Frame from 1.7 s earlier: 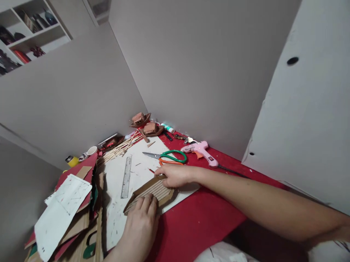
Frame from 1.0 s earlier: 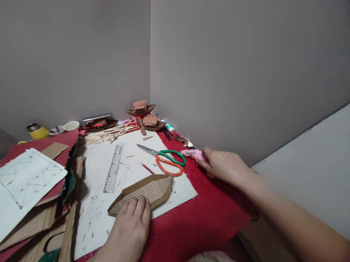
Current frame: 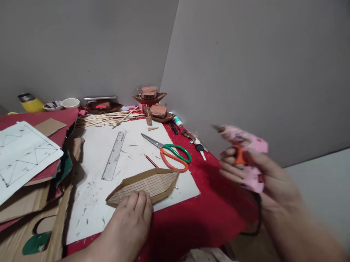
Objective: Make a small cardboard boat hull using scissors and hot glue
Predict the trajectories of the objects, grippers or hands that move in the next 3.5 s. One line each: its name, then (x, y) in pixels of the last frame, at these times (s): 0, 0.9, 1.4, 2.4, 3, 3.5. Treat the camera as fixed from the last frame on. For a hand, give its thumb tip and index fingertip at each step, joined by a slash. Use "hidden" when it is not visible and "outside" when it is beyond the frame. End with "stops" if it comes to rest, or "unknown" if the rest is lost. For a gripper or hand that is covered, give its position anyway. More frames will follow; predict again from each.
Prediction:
pink hot glue gun: (207, 156) (177, 177) (171, 178) (186, 164) (182, 155) (178, 179)
brown cardboard boat hull: (145, 188) (143, 190) (143, 190) (147, 183) (153, 187) (146, 186)
lined cardboard deck piece: (145, 188) (143, 191) (143, 192) (148, 182) (154, 189) (153, 195)
left hand: (139, 213)/(149, 195) (144, 213)/(148, 196) (140, 212)/(146, 200) (137, 196)/(143, 189) (146, 195)/(140, 188) (142, 212)/(149, 202)

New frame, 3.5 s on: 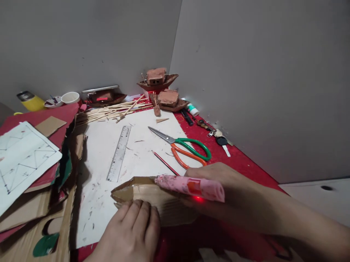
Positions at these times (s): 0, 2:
lined cardboard deck piece: (163, 204) (166, 215)

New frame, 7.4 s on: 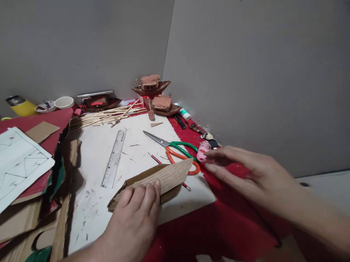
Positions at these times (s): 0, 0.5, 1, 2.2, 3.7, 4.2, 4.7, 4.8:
pink hot glue gun: (205, 150) (216, 161) stops
brown cardboard boat hull: (149, 189) (152, 196) (152, 196) (151, 198) (150, 199) (151, 199) (153, 198) (153, 197)
lined cardboard deck piece: (157, 181) (158, 188) (151, 190) (150, 196) (148, 199) (147, 199) (150, 198) (150, 197)
left hand: (144, 207)/(158, 183) (168, 231)/(169, 217) (101, 214)/(101, 202) (127, 212)/(128, 198) (129, 199)/(128, 196) (145, 238)/(142, 211) (151, 224)/(146, 206) (153, 226)/(149, 206)
right hand: (208, 164)/(203, 159) (185, 161)/(189, 168) (175, 164)/(182, 171) (173, 171)/(178, 176) (160, 205)/(157, 208) (158, 208)/(154, 204) (159, 208)/(157, 206) (162, 207)/(158, 206)

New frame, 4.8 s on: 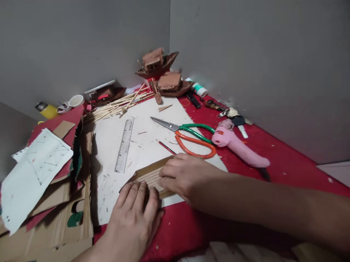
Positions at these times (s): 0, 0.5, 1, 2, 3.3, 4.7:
brown cardboard boat hull: (160, 180) (160, 180) (160, 178) (157, 181) (194, 206) (195, 203)
lined cardboard deck piece: (157, 180) (158, 180) (159, 179) (158, 177) (187, 201) (191, 201)
left hand: (160, 205)/(156, 188) (162, 207)/(157, 191) (167, 208)/(161, 191) (168, 195)/(174, 180) (187, 159)/(192, 155) (182, 155)/(184, 148)
right hand: (169, 189)/(166, 188) (171, 193)/(175, 194) (171, 191)/(172, 189) (186, 159)/(188, 163) (195, 143)/(184, 128) (181, 140)/(173, 145)

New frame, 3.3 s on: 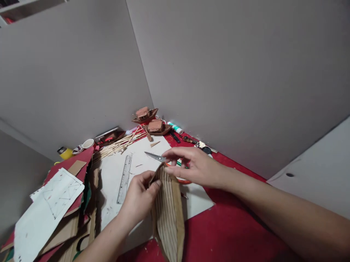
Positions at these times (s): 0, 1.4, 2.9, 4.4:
left hand: (165, 182)/(170, 180) (164, 181)/(166, 176) (153, 175)/(155, 180) (154, 178)/(156, 177)
right hand: (165, 171)/(162, 162) (162, 170)/(159, 174) (158, 179)/(158, 186) (162, 177)/(154, 181)

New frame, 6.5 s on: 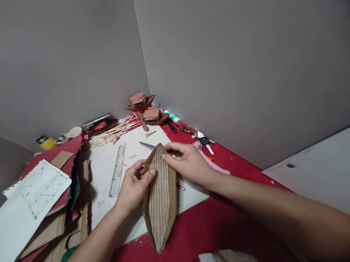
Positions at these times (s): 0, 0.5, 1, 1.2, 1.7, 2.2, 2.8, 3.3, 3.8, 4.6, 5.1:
brown cardboard boat hull: (160, 198) (157, 198) (157, 186) (160, 158) (149, 155) (168, 185) (172, 198) (175, 200) (173, 206) (175, 211) (167, 206)
lined cardboard deck piece: (159, 198) (155, 197) (155, 185) (158, 157) (149, 154) (169, 183) (173, 196) (176, 199) (173, 205) (174, 210) (166, 206)
left hand: (157, 169)/(156, 164) (154, 170)/(157, 168) (155, 166)/(156, 164) (135, 155)/(138, 153) (135, 157)/(136, 154) (152, 169)/(153, 164) (158, 172)/(158, 174) (160, 173)/(161, 170) (156, 170)/(157, 178) (160, 172)/(161, 179) (158, 170)/(160, 168)
right hand: (162, 156)/(158, 157) (159, 167)/(158, 171) (160, 158)/(160, 160) (170, 138)/(170, 140) (161, 148)/(157, 144) (159, 170)/(152, 165) (159, 170)/(154, 170) (160, 170)/(158, 175) (160, 169)/(160, 176) (160, 166)/(154, 169) (161, 162)/(157, 163)

